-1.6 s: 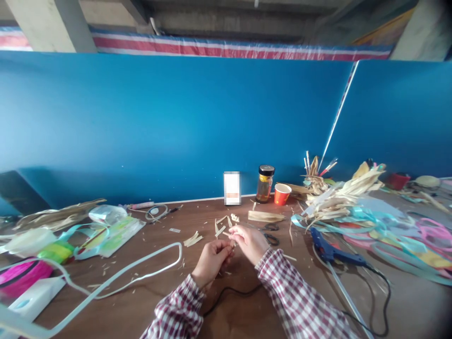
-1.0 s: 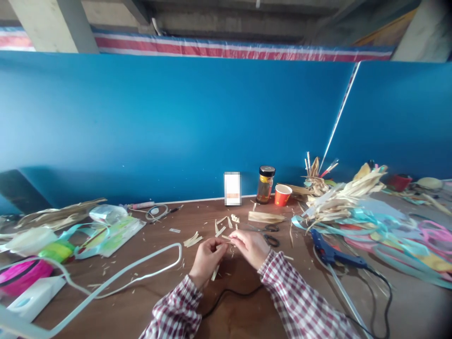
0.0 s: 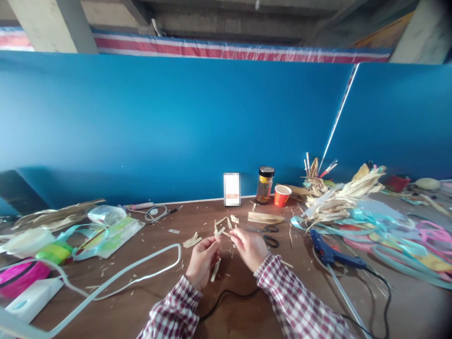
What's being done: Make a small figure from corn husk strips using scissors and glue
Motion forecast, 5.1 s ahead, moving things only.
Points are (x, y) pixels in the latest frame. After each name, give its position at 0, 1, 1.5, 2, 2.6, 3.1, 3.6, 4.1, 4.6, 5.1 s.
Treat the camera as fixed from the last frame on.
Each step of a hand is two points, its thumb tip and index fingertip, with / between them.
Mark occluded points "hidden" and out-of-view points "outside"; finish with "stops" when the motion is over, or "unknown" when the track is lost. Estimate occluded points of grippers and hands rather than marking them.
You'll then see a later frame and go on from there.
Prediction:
thin wooden stick: (229, 235) (223, 242) (226, 239) (231, 230) (225, 240) (239, 226) (239, 227) (238, 228) (238, 230) (234, 232)
small corn husk strip: (218, 236) (229, 247) (231, 242) (219, 233) (231, 244) (195, 227) hidden hidden hidden hidden
flat corn husk strip: (215, 270) (215, 270) (215, 270) (215, 270) (215, 270) (215, 270) (215, 270) (219, 264) (217, 243) (219, 241)
left hand: (223, 239)/(221, 241) (232, 245)/(230, 257) (233, 245)/(231, 255) (224, 238)/(225, 242) (232, 246)/(231, 255) (191, 233)/(195, 230) (190, 234)/(193, 233) (214, 267)/(210, 274) (219, 245)/(218, 251) (222, 243)/(219, 247)
right hand: (234, 236)/(231, 236) (230, 242)/(224, 244) (231, 238)/(226, 240) (238, 231)/(237, 214) (231, 238)/(229, 243) (246, 227)/(244, 230) (244, 229)/(243, 232) (243, 229)/(242, 233) (243, 229)/(241, 233) (239, 233)/(239, 237)

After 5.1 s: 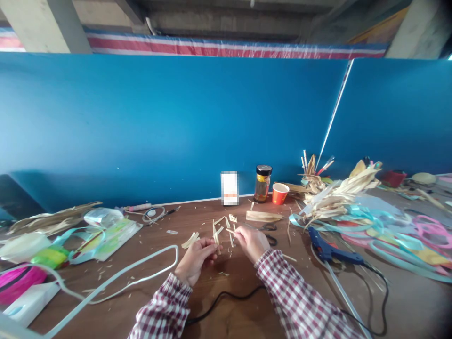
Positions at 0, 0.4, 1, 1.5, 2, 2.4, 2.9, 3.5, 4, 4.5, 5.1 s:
thin wooden stick: (232, 232) (232, 231) (231, 232) (232, 232) (233, 225) (227, 232) (272, 246) (234, 223) (228, 234) (222, 241) (228, 230)
flat corn husk strip: (216, 241) (242, 279) stops
narrow corn husk strip: (219, 231) (219, 231) (219, 231) (218, 233) (222, 230) (230, 241) (219, 242) (226, 239) (225, 237) (227, 237) (229, 238)
left hand: (220, 243)/(217, 247) (224, 248)/(222, 251) (213, 236)/(214, 240) (212, 238)/(212, 242) (223, 237)/(222, 243) (228, 244)/(225, 248) (224, 242)/(224, 243) (225, 243)/(225, 238) (226, 241)/(226, 242) (228, 242)/(228, 244) (231, 243)/(229, 249)
right hand: (237, 232)/(237, 236) (237, 232)/(236, 236) (237, 232)/(235, 236) (238, 232)/(236, 236) (238, 229)/(234, 228) (233, 234)/(230, 235) (227, 243)/(220, 240) (240, 229)/(233, 223) (227, 241)/(225, 231) (229, 240)/(223, 233) (239, 230)/(233, 231)

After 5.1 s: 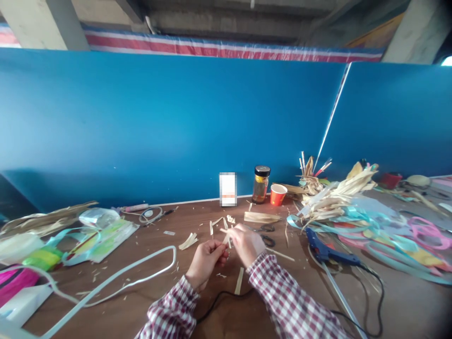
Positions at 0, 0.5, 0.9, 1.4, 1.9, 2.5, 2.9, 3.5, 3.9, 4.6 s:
thin wooden stick: (226, 232) (220, 241) (221, 238) (222, 236) (224, 237) (226, 234) (223, 241) (304, 261) (225, 242) (222, 241)
right hand: (236, 231)/(231, 232) (226, 241)/(221, 230) (228, 237)/(224, 239) (230, 237)/(226, 220) (231, 236)/(225, 226) (233, 235)/(231, 239) (229, 242)/(222, 234) (249, 222)/(244, 220) (230, 243)/(229, 243) (227, 244)/(228, 246)

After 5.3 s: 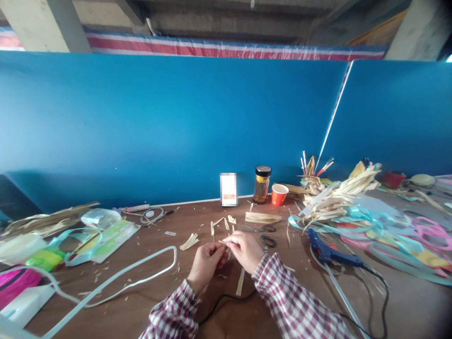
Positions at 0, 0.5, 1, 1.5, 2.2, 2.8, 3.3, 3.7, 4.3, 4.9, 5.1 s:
thin wooden stick: (222, 242) (243, 222) (226, 236) (224, 240) (223, 244) (246, 223) (236, 228) (236, 229) (238, 227) (232, 229) (227, 233)
flat corn husk strip: (241, 282) (241, 282) (241, 282) (241, 282) (241, 282) (241, 282) (241, 282) (241, 282) (239, 280) (220, 237) (220, 236)
narrow corn husk strip: (225, 244) (224, 235) (227, 241) (227, 244) (228, 237) (226, 234) (187, 236) (189, 240) hidden hidden hidden
left hand: (227, 246)/(228, 252) (225, 242)/(224, 246) (230, 245)/(231, 249) (228, 246)/(227, 253) (228, 246)/(227, 254) (220, 241)/(222, 246) (180, 239)/(183, 240) (180, 238)/(183, 239) (241, 284)/(238, 281) (223, 244)/(220, 239) (224, 244)/(222, 239)
right hand: (229, 241)/(222, 244) (245, 224)/(240, 218) (231, 236)/(226, 239) (229, 239)/(228, 246) (227, 243)/(221, 244) (248, 226)/(243, 226) (243, 230)/(240, 231) (242, 230)/(239, 232) (243, 229)/(240, 231) (239, 231)/(233, 230) (233, 235)/(227, 228)

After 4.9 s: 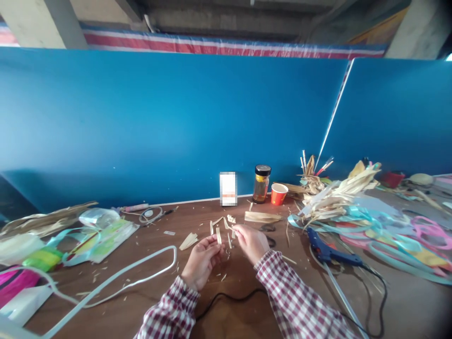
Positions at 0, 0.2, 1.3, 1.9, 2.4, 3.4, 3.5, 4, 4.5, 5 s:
thin wooden stick: (232, 229) (226, 233) (250, 260) stops
black-handled scissors: (266, 229) (266, 229) (261, 233) (255, 234) (230, 244) (218, 255) stops
flat corn husk strip: (219, 236) (219, 236) (212, 233) (211, 232) (205, 230) (210, 232) stops
left hand: (222, 244)/(220, 238) (224, 244)/(221, 239) (218, 239)/(216, 241) (215, 238)/(213, 240) (208, 234)/(208, 236) (215, 237)/(214, 239) stops
right hand: (238, 231)/(232, 229) (233, 235)/(226, 228) (270, 235)/(267, 235) (262, 235)/(260, 228) (227, 253)/(226, 237) (222, 265)/(217, 261) (221, 265)/(216, 262) (220, 267)/(215, 262) stops

